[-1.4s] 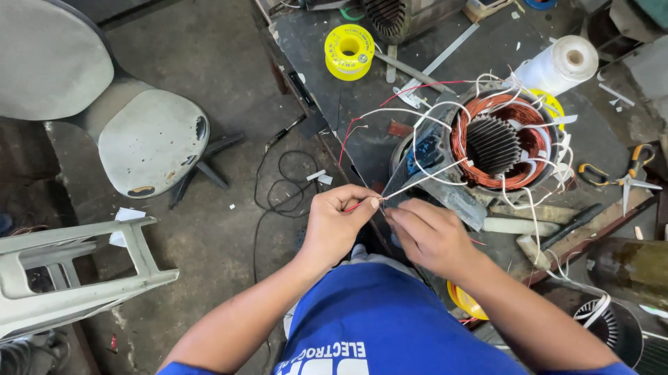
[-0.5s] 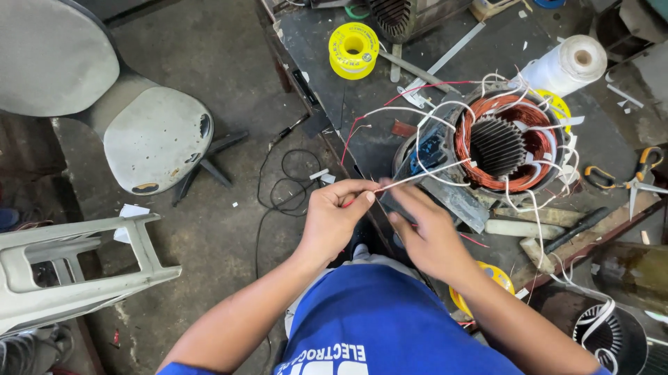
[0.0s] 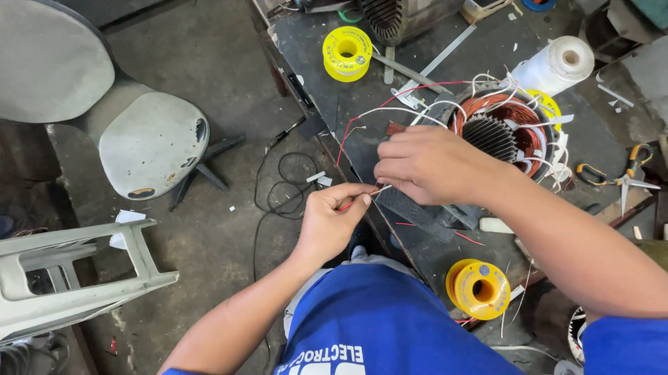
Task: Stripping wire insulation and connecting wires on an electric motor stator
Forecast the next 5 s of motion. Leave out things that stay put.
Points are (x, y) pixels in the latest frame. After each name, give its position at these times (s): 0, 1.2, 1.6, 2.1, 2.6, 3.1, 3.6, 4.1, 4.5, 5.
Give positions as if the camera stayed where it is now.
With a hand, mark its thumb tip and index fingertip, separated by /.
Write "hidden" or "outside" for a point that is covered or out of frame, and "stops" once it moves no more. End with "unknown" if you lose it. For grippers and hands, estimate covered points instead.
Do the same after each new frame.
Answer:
white lead wire spliced to red wire: (377, 192) (399, 189) (400, 186) (401, 197) (400, 195) (399, 189) (385, 202) (401, 193) (400, 191) (389, 199)
left hand: (368, 200)/(377, 191) (371, 202)/(376, 203) (373, 200)/(376, 193) (377, 203)/(381, 201) (375, 206)/(381, 206) (371, 200)/(376, 193) (375, 204)/(379, 200) (373, 204)/(380, 207) (373, 204)/(380, 205) (376, 205)/(381, 198)
right hand: (379, 178)/(383, 175) (369, 184)/(360, 174) (400, 216)/(392, 205) (408, 222)/(400, 213) (381, 202)/(375, 198) (394, 206)/(387, 184) (406, 216)/(398, 207) (385, 208)/(383, 204) (379, 182)/(372, 185) (412, 202)/(397, 192)

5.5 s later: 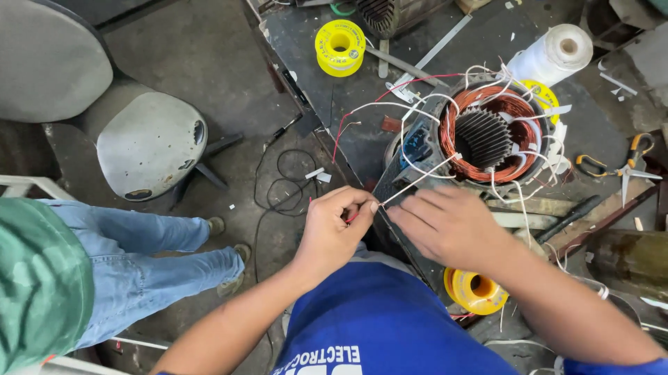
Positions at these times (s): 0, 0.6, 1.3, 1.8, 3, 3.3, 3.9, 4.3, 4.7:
white lead wire spliced to red wire: (398, 194) (392, 186) (382, 195) (376, 199) (372, 193) (383, 189) (393, 187) (390, 186) (378, 200)
left hand: (372, 204)/(379, 204) (365, 198)/(372, 199) (368, 200)/(376, 196) (370, 204)/(371, 205) (365, 198)/(368, 198) (365, 196)/(370, 196) (369, 198)/(375, 200) (365, 197)/(371, 191) (366, 204)/(373, 197)
right hand: (397, 222)/(394, 214) (369, 181)/(361, 180) (376, 185)/(366, 181) (386, 192)/(388, 184) (381, 188)/(387, 192) (392, 200)/(384, 201) (367, 192)/(359, 183) (369, 197)/(372, 159) (377, 187)/(374, 183)

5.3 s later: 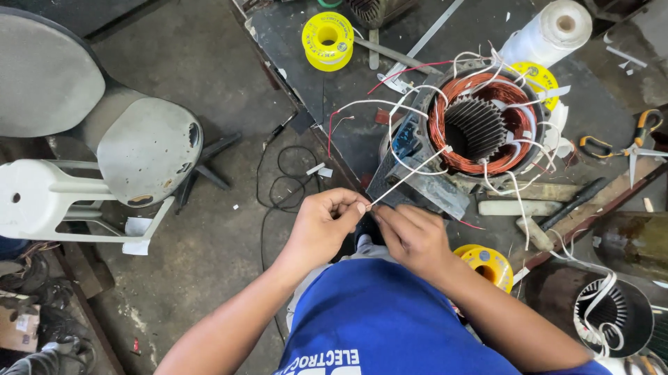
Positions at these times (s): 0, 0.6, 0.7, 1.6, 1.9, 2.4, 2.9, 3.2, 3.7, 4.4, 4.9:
white lead wire spliced to red wire: (389, 191) (382, 180) (381, 185) (388, 193) (384, 187) (367, 191) (365, 192) (375, 197) (384, 198) (392, 204) (398, 207)
left hand: (361, 206)/(370, 204) (357, 197)/(360, 189) (357, 198)/(362, 190) (361, 207)/(370, 204) (363, 206)/(359, 201) (352, 194)/(354, 206) (357, 201)/(356, 205) (375, 206)/(369, 210) (367, 217)/(371, 218) (378, 220)/(386, 217) (385, 220)/(391, 220)
right hand: (377, 216)/(372, 212) (367, 198)/(358, 172) (380, 215)/(366, 199) (380, 225)/(382, 230) (379, 212)/(376, 213) (358, 184)/(354, 194) (351, 178)/(351, 184) (382, 180)/(374, 174) outside outside outside

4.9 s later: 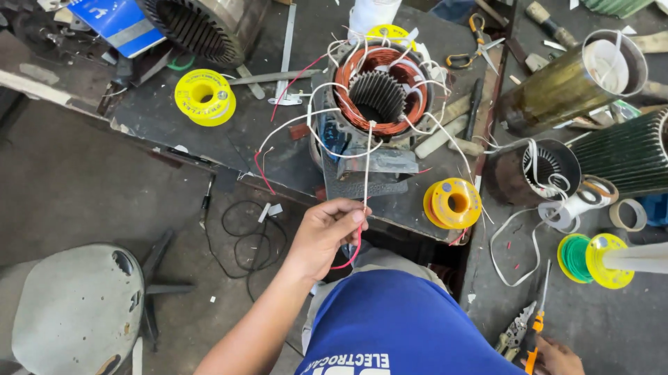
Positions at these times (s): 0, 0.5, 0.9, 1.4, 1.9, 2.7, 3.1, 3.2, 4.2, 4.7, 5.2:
white lead wire spliced to red wire: (365, 198) (368, 202) (374, 203) (381, 203) (382, 202) (380, 206) (364, 201) (363, 200) (338, 193) (328, 193) (325, 188)
large orange-handled scissors: (540, 321) (484, 312) (458, 240) (460, 219) (449, 214) (469, 186) (531, 292) (540, 313) (556, 334) (548, 300) (548, 300)
wire stripper pliers with beige handles: (514, 335) (514, 335) (514, 335) (514, 335) (514, 335) (514, 335) (514, 335) (514, 335) (514, 335) (514, 335) (543, 306)
left hand: (363, 215)/(367, 212) (365, 218)/(366, 217) (371, 221)/(374, 218) (377, 225)/(388, 210) (388, 224)/(387, 215) (389, 226)/(385, 217) (362, 215)/(369, 215) (360, 215)/(365, 216) (330, 206)/(328, 213) (318, 204)/(316, 209) (314, 202)/(316, 210)
right hand: (533, 332)/(539, 341) (506, 349)/(503, 308) (488, 251)/(490, 224) (522, 225)/(497, 189) (520, 212)/(493, 181) (556, 194)/(520, 166) (546, 316)/(547, 307) (543, 343)/(548, 337) (528, 345)/(546, 337) unknown

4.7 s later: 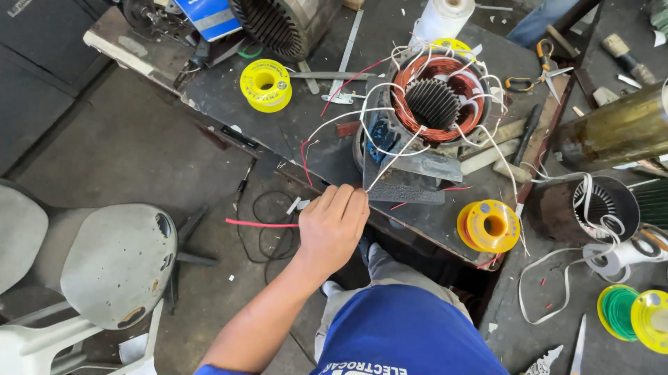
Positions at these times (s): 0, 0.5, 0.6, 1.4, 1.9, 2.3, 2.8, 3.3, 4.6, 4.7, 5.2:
white lead wire spliced to red wire: (373, 184) (371, 180) (372, 182) (381, 185) (379, 189) (377, 187) (379, 179) (386, 180) (389, 188) (388, 190) (401, 184)
wire stripper pliers with beige handles: (545, 363) (574, 349) (574, 339) (503, 205) (448, 180) (451, 179) hidden (616, 195) (662, 294) (656, 305) (540, 300)
left hand: (361, 194)/(358, 198) (357, 191)/(358, 198) (357, 193)/(358, 202) (366, 196)/(372, 201) (371, 194)/(375, 199) (371, 192)/(376, 194) (371, 186)/(375, 195) (378, 189)/(382, 196) (384, 205)/(387, 201) (385, 203)/(389, 201) (394, 204)/(396, 205)

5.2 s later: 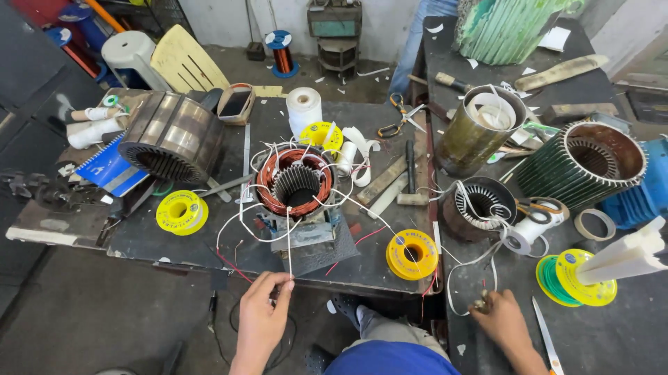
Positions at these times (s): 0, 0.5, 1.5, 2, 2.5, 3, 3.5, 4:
white lead wire spliced to red wire: (290, 262) (286, 264) (286, 263) (273, 270) (276, 267) (279, 269) (290, 276) (297, 262)
wire stripper pliers with beige handles: (482, 305) (492, 343) stops
left hand: (289, 283)/(293, 282) (287, 285)/(288, 283) (287, 284)/(291, 280) (282, 287)/(280, 287) (279, 280)/(286, 280) (286, 281)/(291, 282) (295, 301)/(301, 303) (287, 364)/outside
right hand: (471, 308)/(485, 310) (459, 290)/(467, 289) (444, 294)/(446, 293) (452, 281)/(454, 277) (446, 287)/(444, 285) (444, 287)/(443, 284) stops

